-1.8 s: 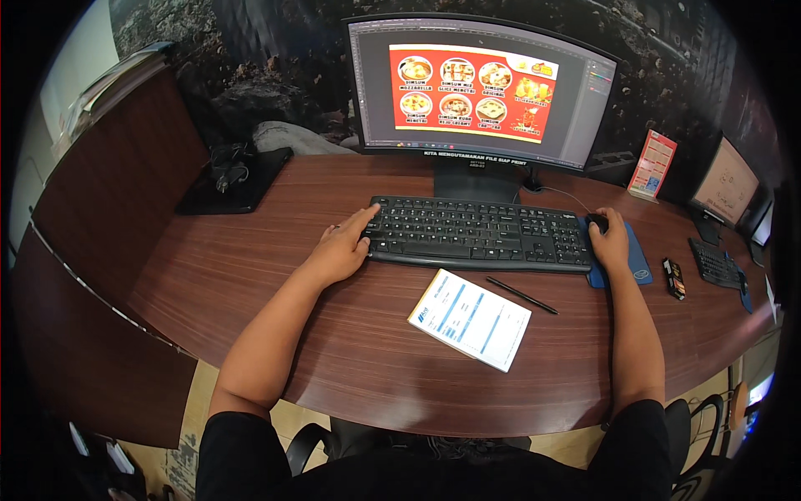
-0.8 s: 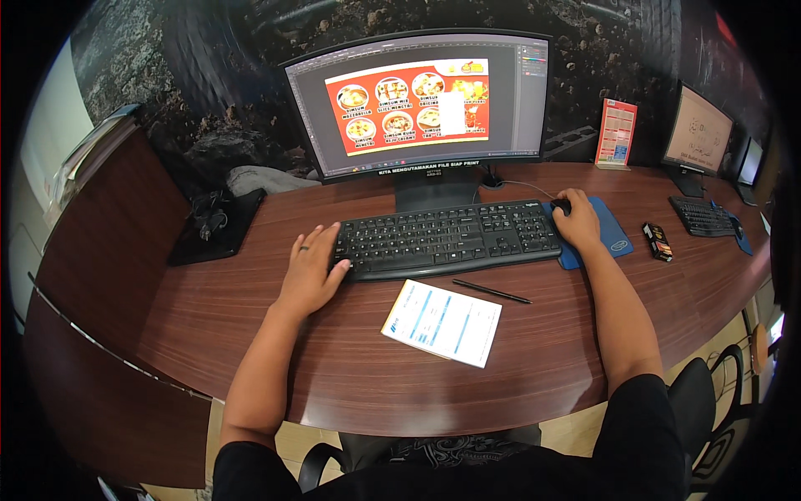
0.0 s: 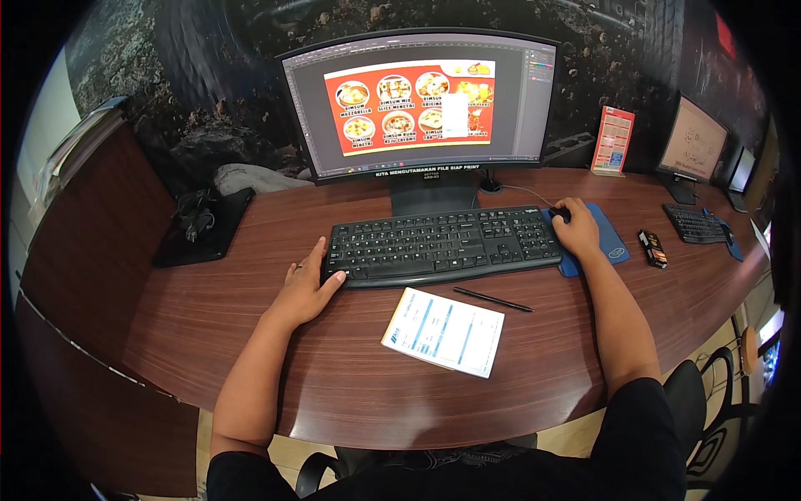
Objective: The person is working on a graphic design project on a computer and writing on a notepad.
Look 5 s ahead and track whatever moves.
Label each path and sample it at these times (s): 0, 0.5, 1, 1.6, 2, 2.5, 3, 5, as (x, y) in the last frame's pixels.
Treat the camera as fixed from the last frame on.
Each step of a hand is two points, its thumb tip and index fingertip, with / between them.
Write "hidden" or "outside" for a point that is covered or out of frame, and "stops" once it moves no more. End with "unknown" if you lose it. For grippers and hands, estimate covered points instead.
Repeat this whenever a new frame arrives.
left hand: (341, 275)/(318, 240) (350, 283)/(323, 240) (349, 283)/(323, 241) (351, 284)/(325, 242) (351, 284)/(326, 242) (353, 284)/(328, 244) (357, 284)/(356, 261) unknown
right hand: (559, 218)/(559, 207) (557, 216)/(560, 205) (557, 216)/(559, 204) (557, 216)/(560, 202) (555, 217)/(557, 205) (557, 218)/(559, 206) (521, 220)/(520, 201) (568, 193)/(574, 185)

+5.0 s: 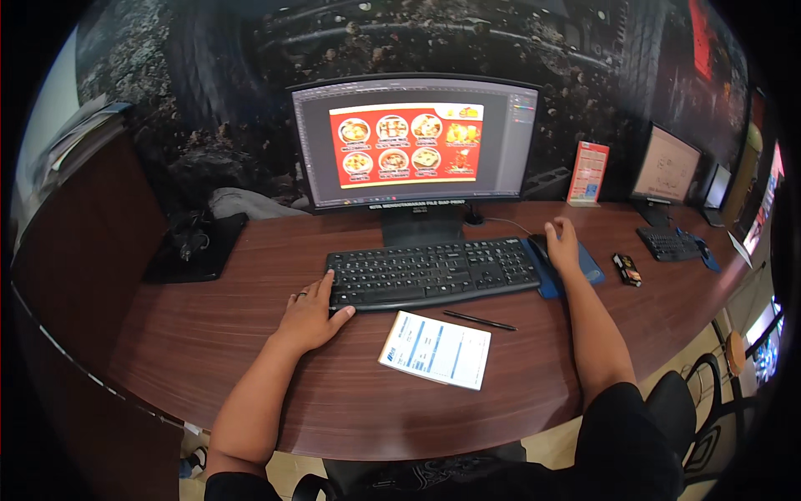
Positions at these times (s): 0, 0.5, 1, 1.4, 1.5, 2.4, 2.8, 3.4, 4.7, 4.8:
right hand: (542, 223)/(548, 216) (532, 244)/(533, 234) stops

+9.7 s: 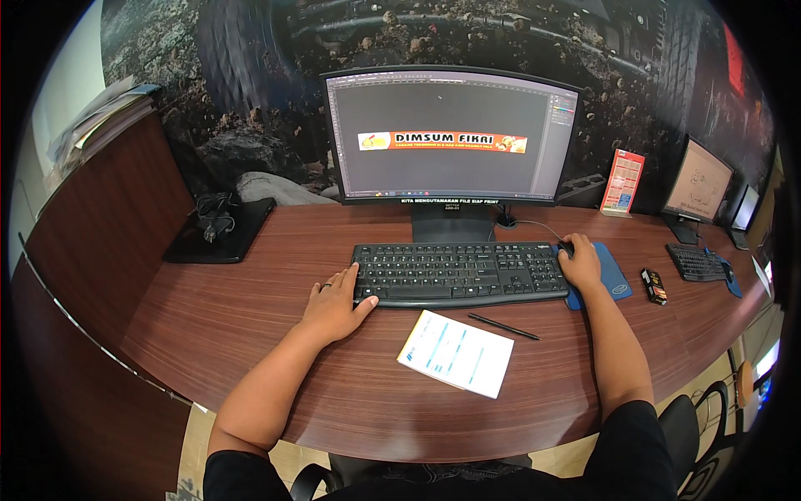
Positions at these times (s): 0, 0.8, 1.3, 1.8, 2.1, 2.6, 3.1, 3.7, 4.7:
black pen: (504, 327) (504, 327) (500, 321) (520, 302) (525, 301) (548, 282) (501, 341) (501, 338) (510, 334)
white and blue notepad: (457, 353) (457, 353) (460, 352) (460, 355) (461, 364) (462, 363) (453, 370) (452, 367) (461, 366)
left hand: (374, 299)/(351, 265) (373, 300)/(350, 267) (429, 358)/(436, 323) (424, 381)/(435, 341) (427, 393)/(429, 344) (423, 390)/(430, 344) (424, 393)/(432, 351) (422, 384)/(437, 348) (419, 391)/(439, 344)
right hand: (564, 252)/(567, 241) (563, 254)/(566, 242) (525, 324)/(517, 312) (525, 324)/(527, 313) (535, 314)/(535, 301) (517, 297)/(524, 297) (458, 363)/(460, 367) (458, 368)/(467, 369) (467, 369)/(476, 367)

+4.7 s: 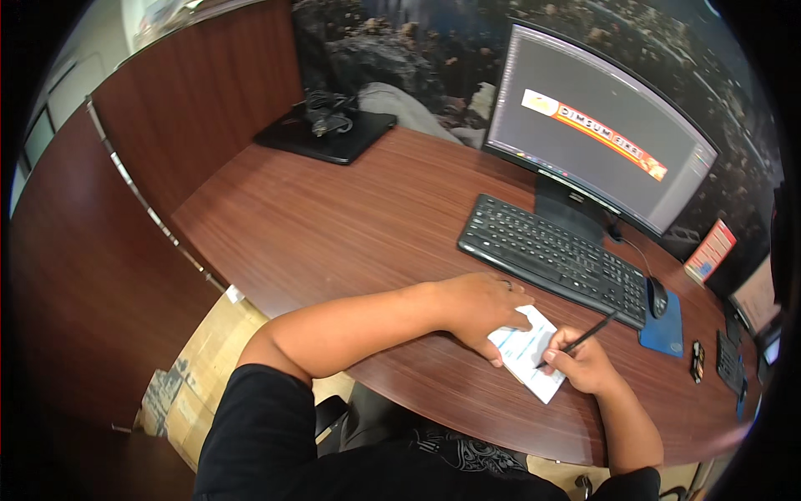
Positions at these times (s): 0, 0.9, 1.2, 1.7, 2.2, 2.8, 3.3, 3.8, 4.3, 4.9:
black pen: (577, 341) (575, 339) (576, 340) (564, 343) (618, 306) (559, 352) (555, 356) (570, 361) stops
white and blue notepad: (528, 352) (525, 351) (527, 352) (516, 350) stops
right hand: (543, 358)/(550, 359) (542, 354)/(549, 356) (544, 355)/(549, 356) (536, 356)/(541, 359) (584, 306)/(582, 313) (519, 366)/(528, 362) (518, 370)/(521, 365) (522, 366)/(527, 363) stops

